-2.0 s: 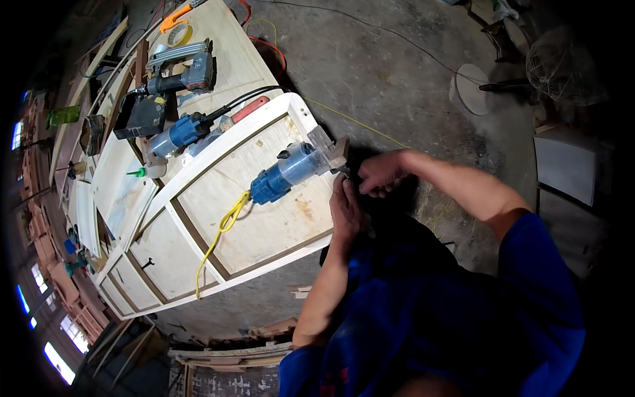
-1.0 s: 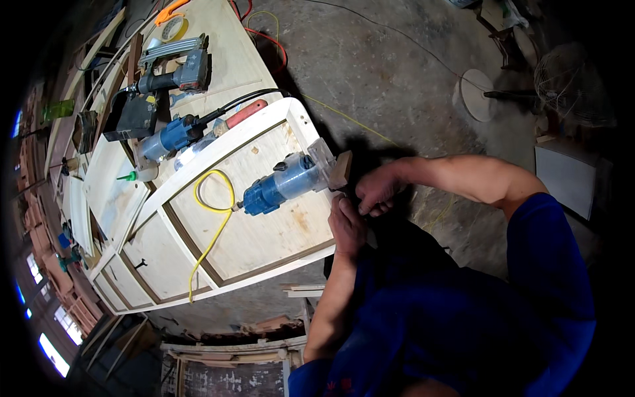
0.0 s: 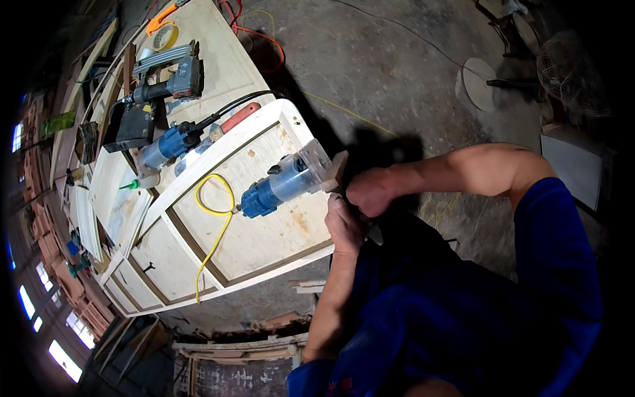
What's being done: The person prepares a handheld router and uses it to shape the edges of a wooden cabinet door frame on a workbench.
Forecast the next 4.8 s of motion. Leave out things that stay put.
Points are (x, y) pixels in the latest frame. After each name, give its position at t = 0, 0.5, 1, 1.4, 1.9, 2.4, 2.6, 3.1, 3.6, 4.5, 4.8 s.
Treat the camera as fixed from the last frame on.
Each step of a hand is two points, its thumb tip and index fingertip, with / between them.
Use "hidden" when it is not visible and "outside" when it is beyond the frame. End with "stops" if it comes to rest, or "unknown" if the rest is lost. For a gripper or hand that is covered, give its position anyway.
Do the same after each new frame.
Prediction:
right hand: (367, 211)/(370, 207) (353, 205)/(362, 215) (354, 209)/(355, 204) (348, 202)/(350, 199) (337, 200)/(340, 193) (336, 201)/(338, 192) (336, 201)/(338, 192) (336, 200)/(338, 194) (338, 201)/(340, 194) (351, 200)/(360, 219) (347, 199)/(357, 216)

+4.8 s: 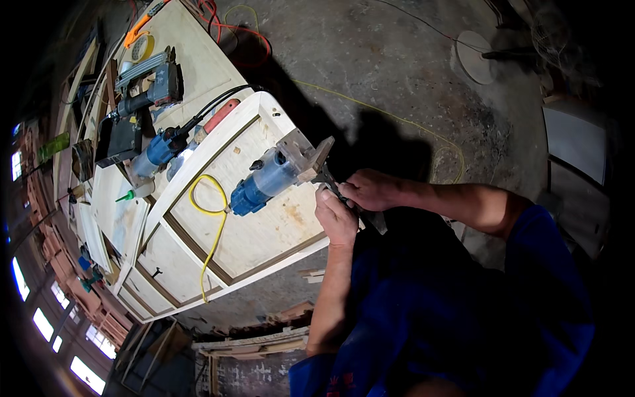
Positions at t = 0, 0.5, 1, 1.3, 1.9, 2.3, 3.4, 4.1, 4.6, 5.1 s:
blue trim router with yellow cord and edge guide: (271, 177) (275, 178) (275, 174) (274, 173) (354, 306) (422, 323) (411, 299) (408, 257) (399, 254) (398, 254)
left hand: (326, 189)/(338, 186) (339, 187)/(341, 193) (299, 192)/(271, 182) (280, 196)/(263, 172) (359, 323)/(342, 312) (415, 361)/(422, 344) (415, 317)/(415, 314) (369, 258)/(334, 227) (363, 254)/(342, 227) (361, 254)/(341, 228)
right hand: (339, 186)/(353, 203) (346, 184)/(360, 204) (349, 182)/(358, 197) (350, 197)/(362, 197) (363, 281)/(344, 287) (416, 298)/(411, 289) (394, 262)/(393, 255) (385, 264)/(377, 231) (379, 260)/(376, 226) (379, 257)/(376, 224)

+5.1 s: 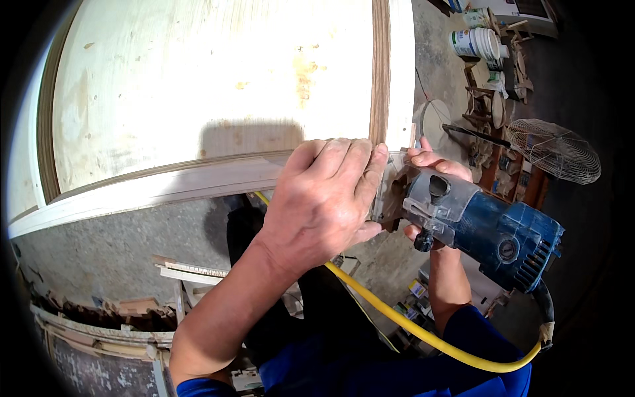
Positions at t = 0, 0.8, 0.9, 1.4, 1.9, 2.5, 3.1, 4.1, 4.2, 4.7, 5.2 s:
blue trim router with yellow cord and edge guide: (473, 220) (480, 211) (479, 211) (478, 213) (480, 213) (482, 209) (485, 203) stops
left hand: (366, 225)/(379, 153) (369, 217)/(378, 149) (369, 217)/(378, 149) (371, 216)/(378, 148) (371, 217)/(378, 148) (372, 213)/(380, 145) (374, 211)/(379, 142) (372, 208)/(379, 142) stops
right hand: (402, 236)/(440, 169) (403, 235)/(445, 161) (403, 235)/(444, 161) (401, 236)/(443, 162) (402, 238)/(443, 162) (406, 236)/(445, 159) (410, 231)/(449, 151) stops

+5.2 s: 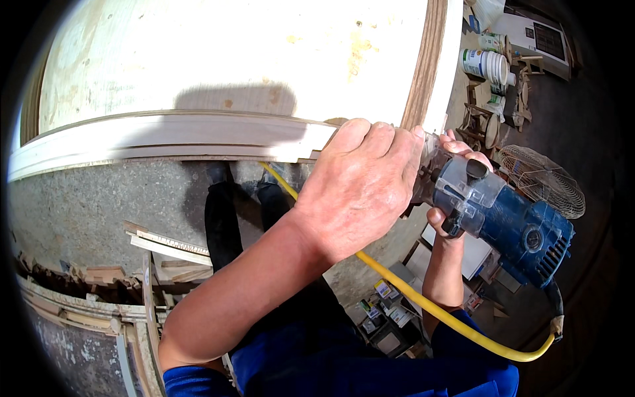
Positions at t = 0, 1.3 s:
blue trim router with yellow cord and edge guide: (498, 208) (448, 277)
left hand: (387, 198)/(411, 134) (371, 188)/(417, 134)
right hand: (425, 221)/(472, 156) (416, 301)/(442, 239)

